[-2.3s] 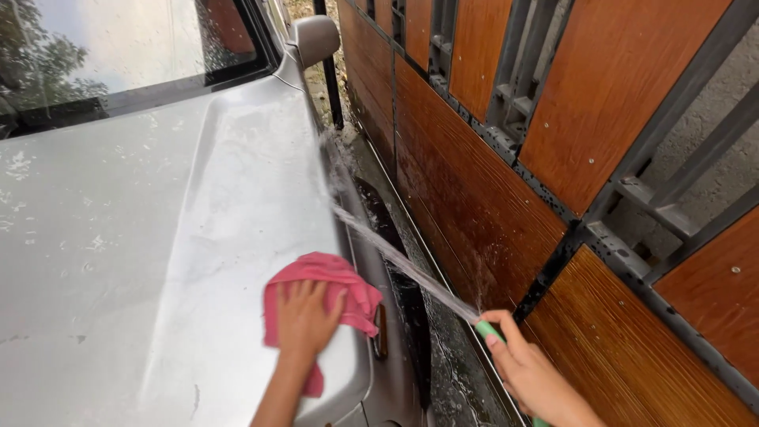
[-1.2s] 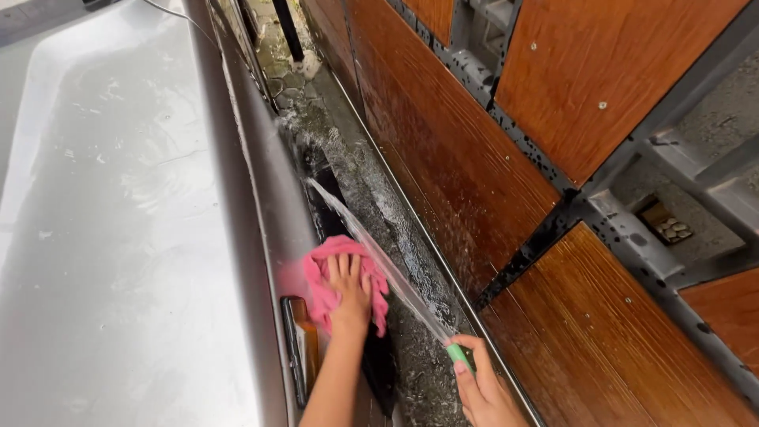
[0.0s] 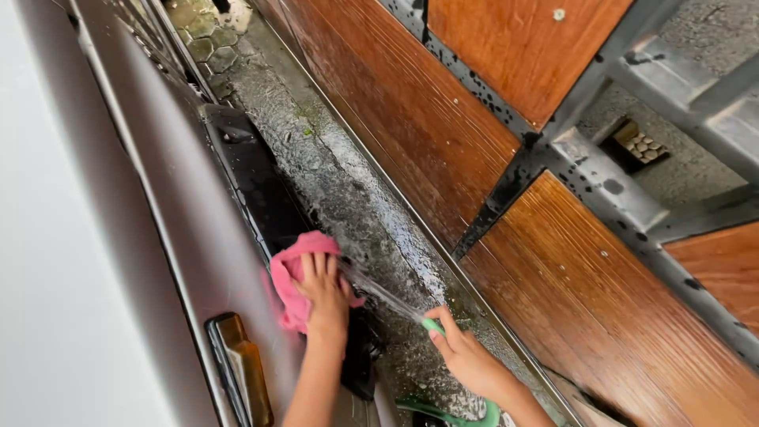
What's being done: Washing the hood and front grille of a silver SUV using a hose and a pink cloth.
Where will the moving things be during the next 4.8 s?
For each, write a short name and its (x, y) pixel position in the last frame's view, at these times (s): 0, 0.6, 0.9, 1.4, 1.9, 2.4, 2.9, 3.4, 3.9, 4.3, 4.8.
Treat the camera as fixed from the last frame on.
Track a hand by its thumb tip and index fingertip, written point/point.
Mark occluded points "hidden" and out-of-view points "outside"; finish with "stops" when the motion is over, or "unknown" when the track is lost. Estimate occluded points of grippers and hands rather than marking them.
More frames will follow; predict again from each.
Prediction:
pink cloth: (306, 275) (280, 276) (258, 246) (320, 321) (253, 223) (261, 217) (285, 235) (181, 265) (191, 280) stops
green garden hose: (435, 327) (400, 319) (393, 320) (427, 371) (363, 316) (368, 275) (312, 235) (317, 271) (426, 275) (350, 266) (265, 188)
left hand: (341, 277)/(326, 246) (314, 267)/(290, 250) (289, 243)/(261, 216) (343, 325)/(334, 291) (273, 226)/(245, 200) (281, 212)/(260, 183) (264, 221)/(262, 205) (130, 249)/(142, 227) (146, 267)/(171, 257) (135, 257)/(162, 244) (137, 262)/(160, 250)
right hand: (431, 332)/(425, 331) (399, 328)/(393, 324) (392, 322)/(387, 315) (425, 373)/(422, 373) (362, 322)/(358, 316) (365, 278)/(357, 275) (309, 244)/(307, 224) (317, 276)/(309, 272) (421, 291)/(412, 289) (337, 278)/(332, 263) (254, 200)/(256, 178)

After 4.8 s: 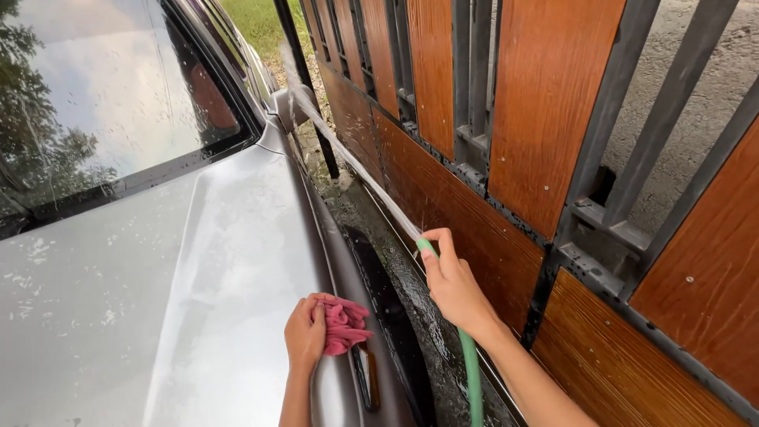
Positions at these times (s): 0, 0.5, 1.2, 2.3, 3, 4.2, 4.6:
pink cloth: (342, 324) (342, 325) (328, 318) (316, 293) (290, 333) (318, 300) (310, 267)
green garden hose: (427, 248) (422, 269) (423, 278) (412, 317) (426, 355) (449, 291) (451, 275)
left hand: (319, 306)/(329, 302) (317, 305)/(330, 302) (296, 302)/(307, 286) (299, 286)/(306, 268) (325, 350)/(318, 321) (337, 309)/(331, 275) (323, 279)/(323, 248)
right hand: (424, 251)/(421, 245) (421, 274)/(418, 268) (422, 280)/(420, 276) (411, 319)/(408, 315) (424, 357)/(421, 359) (449, 293)/(446, 290) (450, 277)/(446, 275)

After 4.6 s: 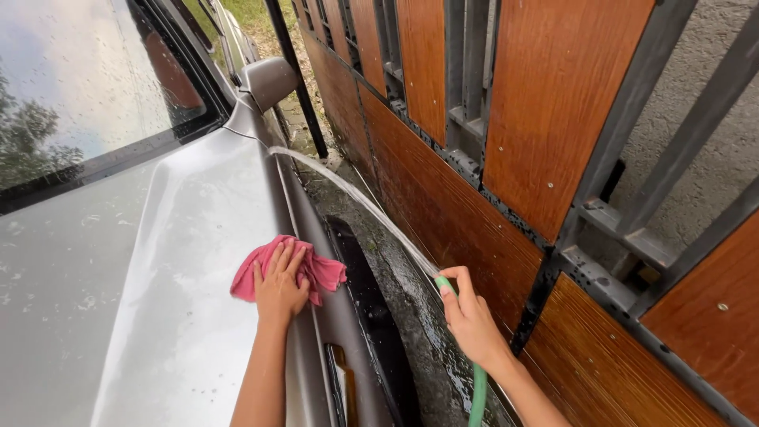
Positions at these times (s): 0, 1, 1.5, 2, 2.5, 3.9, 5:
pink cloth: (287, 268) (288, 289) (292, 298) stops
green garden hose: (445, 285) (417, 292) (416, 280) (393, 291) (397, 297) (410, 290) (383, 239)
left hand: (302, 281)/(302, 247) (299, 295)/(299, 272) (304, 303)/(301, 279) stops
right hand: (443, 288)/(439, 284) (419, 293)/(413, 290) (411, 282)/(406, 281) (391, 292)/(388, 290) (396, 299)/(393, 297) (409, 289)/(407, 292) (378, 233)/(383, 233)

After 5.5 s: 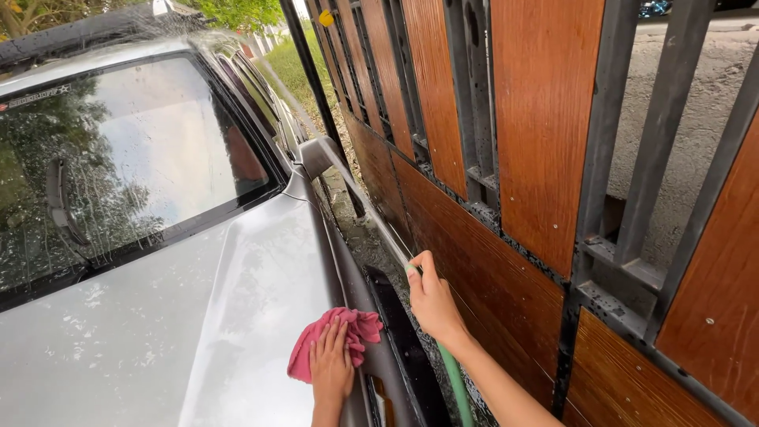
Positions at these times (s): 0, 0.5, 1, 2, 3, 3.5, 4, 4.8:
pink cloth: (333, 339) (335, 339) (337, 341) (325, 347) (210, 414) outside stops
green garden hose: (414, 272) (420, 302) (429, 369) (425, 406) outside outside outside (626, 390)
left hand: (347, 344)/(343, 320) (347, 345)/(344, 322) (350, 345)/(348, 322) (348, 347)/(331, 327) outside/(222, 414) outside outside outside
right hand: (410, 269)/(413, 270) (417, 296)/(419, 300) (422, 367)/(424, 372) (417, 403)/(421, 407) (450, 425)/outside outside (556, 417)/outside (497, 255)/(478, 238)

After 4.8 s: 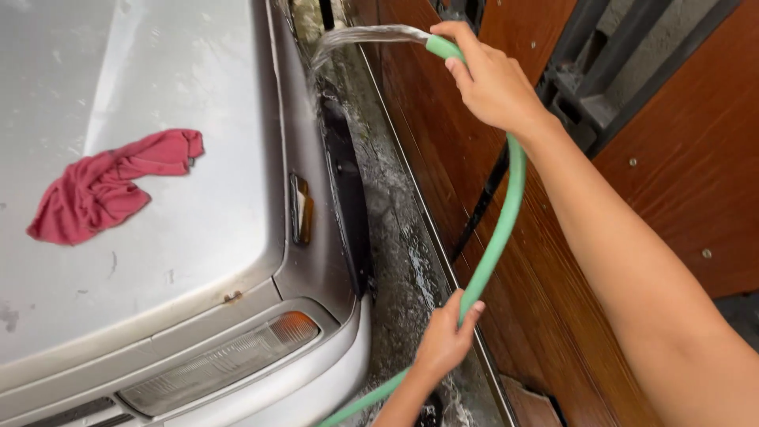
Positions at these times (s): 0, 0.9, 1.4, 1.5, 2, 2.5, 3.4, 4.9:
green garden hose: (508, 213) (404, 131) (386, 135) (383, 131) (356, 140) (343, 142) (355, 130) (369, 116)
left hand: (481, 302)/(469, 309) (357, 265)/(353, 271) (354, 263)/(352, 268) (357, 265)/(356, 269) (359, 209)/(363, 195) (346, 123)/(365, 134) (357, 117)/(374, 130) (368, 111)/(386, 125)
right hand: (451, 59)/(438, 33) outside/(375, 25) outside/(370, 3) outside/(366, 4) outside/(352, 15) outside/(328, 30) outside/(348, 31) outside/(353, 32)

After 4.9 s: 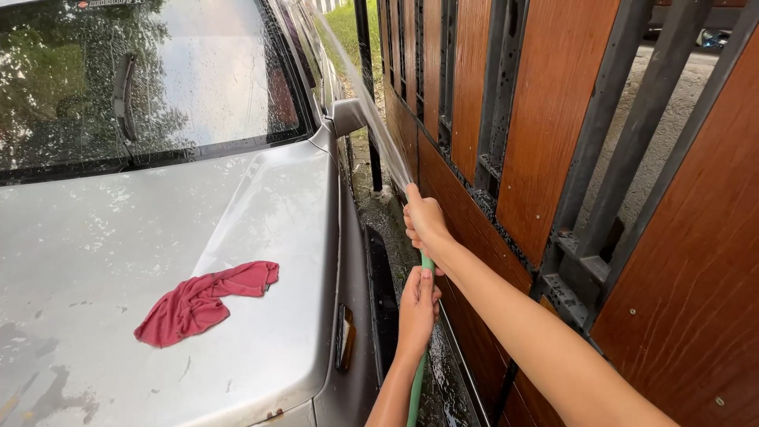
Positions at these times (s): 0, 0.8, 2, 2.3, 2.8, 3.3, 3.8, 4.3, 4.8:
green garden hose: (427, 273) (426, 273) (423, 278) (424, 279) (422, 279) (423, 258) (422, 256) (418, 254) (394, 289)
left hand: (427, 269)/(442, 279) (425, 271)/(442, 281) (421, 276)/(438, 287) (421, 276)/(437, 287) (420, 276)/(437, 286) (420, 253)/(438, 263) (418, 251)/(435, 261) (414, 249)/(432, 259) (387, 291)/(407, 302)
right hand: (410, 187)/(413, 213) (412, 190)/(416, 215) (408, 195)/(411, 220) (409, 196)/(412, 221) (409, 199)/(415, 222) (410, 177)/(413, 200) (413, 177)/(414, 199) (411, 176)/(409, 200) (383, 219)/(381, 240)

